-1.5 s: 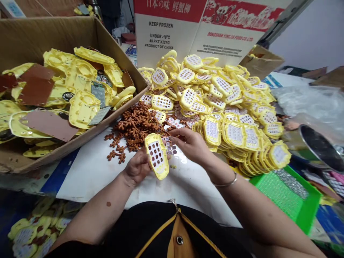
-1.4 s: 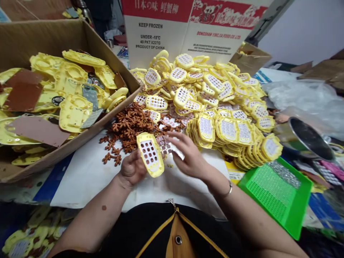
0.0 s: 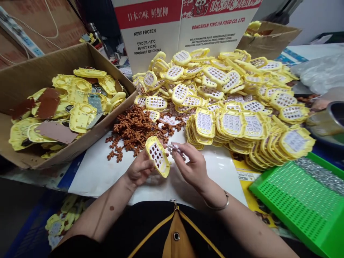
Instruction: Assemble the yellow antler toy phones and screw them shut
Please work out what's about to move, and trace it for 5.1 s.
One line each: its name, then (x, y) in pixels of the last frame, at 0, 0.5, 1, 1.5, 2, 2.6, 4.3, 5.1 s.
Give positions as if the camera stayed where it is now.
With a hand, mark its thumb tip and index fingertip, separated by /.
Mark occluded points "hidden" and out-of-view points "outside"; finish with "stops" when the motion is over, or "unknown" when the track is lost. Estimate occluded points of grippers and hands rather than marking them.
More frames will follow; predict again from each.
yellow phone front shell: (157, 156) (163, 158) (158, 158) (162, 150) (205, 115) (205, 120) stops
white rubber keypad: (171, 148) (165, 161) (158, 158) (163, 150) (206, 114) (205, 120) stops
pile of brown plastic antlers: (135, 130) (135, 130) (135, 130) (135, 130) (135, 130) (135, 130) (138, 130) (148, 131)
left hand: (155, 162)/(159, 141) (166, 170)/(171, 152) (150, 161)/(158, 137) (153, 152)/(167, 133) (158, 152)/(160, 143) (165, 140)/(172, 136) (131, 130)/(123, 123) (144, 156)/(138, 132)
right hand: (174, 152)/(169, 145) (160, 184)/(160, 155) (180, 176)/(171, 153) (182, 169)/(169, 163) (207, 126)/(205, 118) (146, 179)/(141, 172) (165, 134)/(162, 133) (156, 160)/(152, 150)

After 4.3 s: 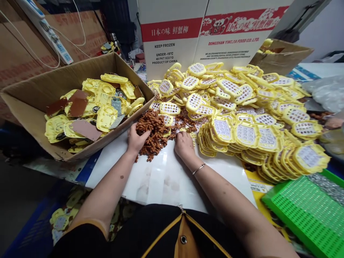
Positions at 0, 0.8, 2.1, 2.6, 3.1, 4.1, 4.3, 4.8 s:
pile of brown plastic antlers: (153, 132) (165, 134) (166, 130) (172, 131) (175, 132) (176, 131) (170, 141) (170, 141)
yellow phone back shell: (74, 130) (74, 130) (74, 130) (74, 130) (74, 130) (74, 130) (74, 130) (75, 111)
left hand: (148, 132)/(141, 124) (159, 158)/(155, 134) (154, 115)/(151, 114) (171, 127)/(171, 120) (169, 160)/(166, 134) (171, 156)/(167, 143) (172, 159)/(165, 138) (116, 119)/(108, 115)
right hand: (179, 138)/(175, 137) (172, 162)/(168, 152) (172, 149)/(169, 144) (174, 135)/(176, 122) (183, 167)/(183, 166) (191, 170)/(189, 152) (194, 174)/(189, 163) (190, 180)/(184, 175)

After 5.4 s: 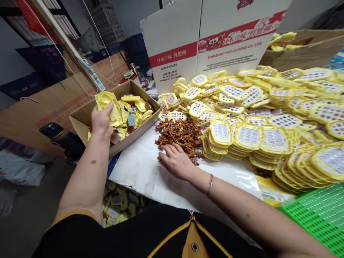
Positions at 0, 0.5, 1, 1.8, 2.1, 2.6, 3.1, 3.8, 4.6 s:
pile of brown plastic antlers: (180, 137) (180, 137) (180, 137) (180, 137) (180, 137) (173, 132) (180, 140) (184, 142) (184, 142)
yellow phone back shell: (107, 105) (147, 152) (151, 156) (152, 155) (152, 154) (159, 154) (146, 155) (192, 179) (208, 172)
brown and green circuit board: (114, 137) (154, 162) (159, 165) (158, 163) (158, 162) (166, 164) (157, 161) (209, 193) (220, 187)
small round black speaker: hidden hidden hidden hidden hidden hidden hidden (211, 174) (223, 177)
left hand: (114, 103)/(110, 102) (151, 149)/(152, 148) (155, 153)/(157, 153) (157, 152)/(160, 153) (157, 152)/(160, 153) (165, 151)/(166, 149) (146, 148)/(151, 144) (178, 165)/(188, 156) (193, 160)/(211, 156)
right hand: (163, 159)/(161, 154) (156, 129)/(158, 122) (161, 128)/(160, 125) (164, 110)/(163, 106) (170, 98)/(170, 94) (172, 146)/(169, 141) (175, 169)/(169, 167) (212, 181)/(204, 175) (219, 176)/(210, 172)

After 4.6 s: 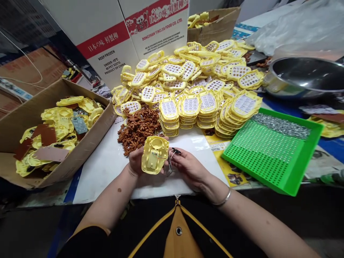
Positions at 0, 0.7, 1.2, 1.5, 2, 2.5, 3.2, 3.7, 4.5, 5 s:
yellow phone back shell: (154, 155) (156, 179) (162, 182) (160, 179) (165, 186) (166, 183) (168, 185) (168, 183) (157, 174) (166, 183)
brown and green circuit board: (170, 163) (176, 182) (181, 199) (180, 202) (182, 206) (183, 200) (185, 192) (183, 187) (179, 181) (177, 155)
small round black speaker: (175, 152) (173, 173) (170, 170) (174, 176) (170, 172) (172, 175) (173, 174) (171, 170) (158, 161) (170, 169)
left hand: (144, 147)/(165, 137) (144, 175)/(165, 163) (145, 164)/(176, 166) (145, 162)/(173, 164) (155, 170)/(181, 165) (154, 163)/(181, 163) (169, 180)/(179, 170) (167, 175)/(175, 170) (160, 155)/(159, 157) (178, 177)/(172, 165)
right hand: (170, 153)/(166, 152) (173, 177)/(171, 171) (177, 173)/(170, 167) (181, 179)/(172, 176) (179, 176)/(169, 172) (180, 179)/(170, 177) (173, 178)/(176, 170) (170, 171)/(171, 166) (184, 185)/(170, 169) (176, 155)/(178, 160)

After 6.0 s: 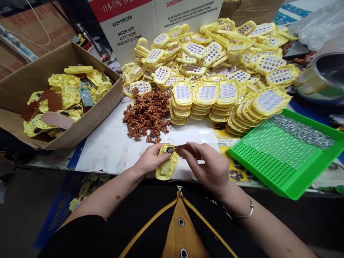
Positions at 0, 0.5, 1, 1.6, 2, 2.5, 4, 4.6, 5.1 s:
brown and green circuit board: (183, 147) (189, 142) (174, 152) (179, 144) (182, 147) (179, 150) (181, 152) (168, 158) (168, 158)
small round black speaker: (170, 150) (170, 151) (166, 146) (167, 147) (169, 148) (171, 149) (166, 148) (164, 147) (164, 145)
right hand: (185, 150)/(184, 145) (187, 138)/(189, 138) (183, 159)/(174, 157) (185, 148)/(181, 144) (184, 149)/(181, 147) (184, 153)/(179, 151) (184, 156)/(178, 148) (175, 168)/(166, 163) (175, 169)/(167, 163)

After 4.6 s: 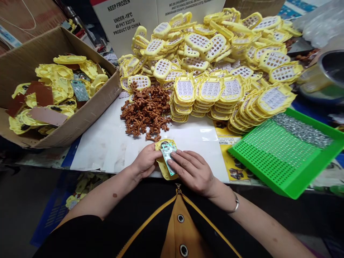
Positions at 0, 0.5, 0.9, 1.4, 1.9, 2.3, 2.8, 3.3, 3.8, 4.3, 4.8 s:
brown and green circuit board: (169, 158) (169, 157) (169, 158) (167, 158) (171, 167) (172, 166) (169, 161) (167, 159) (166, 157) stops
small round black speaker: (164, 145) (165, 144) (165, 145) (164, 143) (170, 153) (172, 153) (168, 147) (166, 146) stops
left hand: (173, 152)/(174, 148) (172, 152)/(173, 147) (173, 152)/(173, 148) (169, 150)/(171, 146) (176, 161)/(175, 157) (176, 161)/(176, 158) (173, 150)/(172, 149) (172, 147)/(171, 147) (174, 152)/(172, 145) (173, 151)/(172, 144) (172, 153)/(170, 145)
right hand: (176, 168)/(167, 163) (177, 169)/(168, 163) (175, 167)/(168, 161) (167, 177)/(167, 162) (170, 149)/(167, 150) (177, 149)/(175, 154) (165, 169)/(168, 143) (167, 169)/(167, 141) (164, 166)/(167, 139) (169, 157)/(165, 140) (168, 157)/(165, 141)

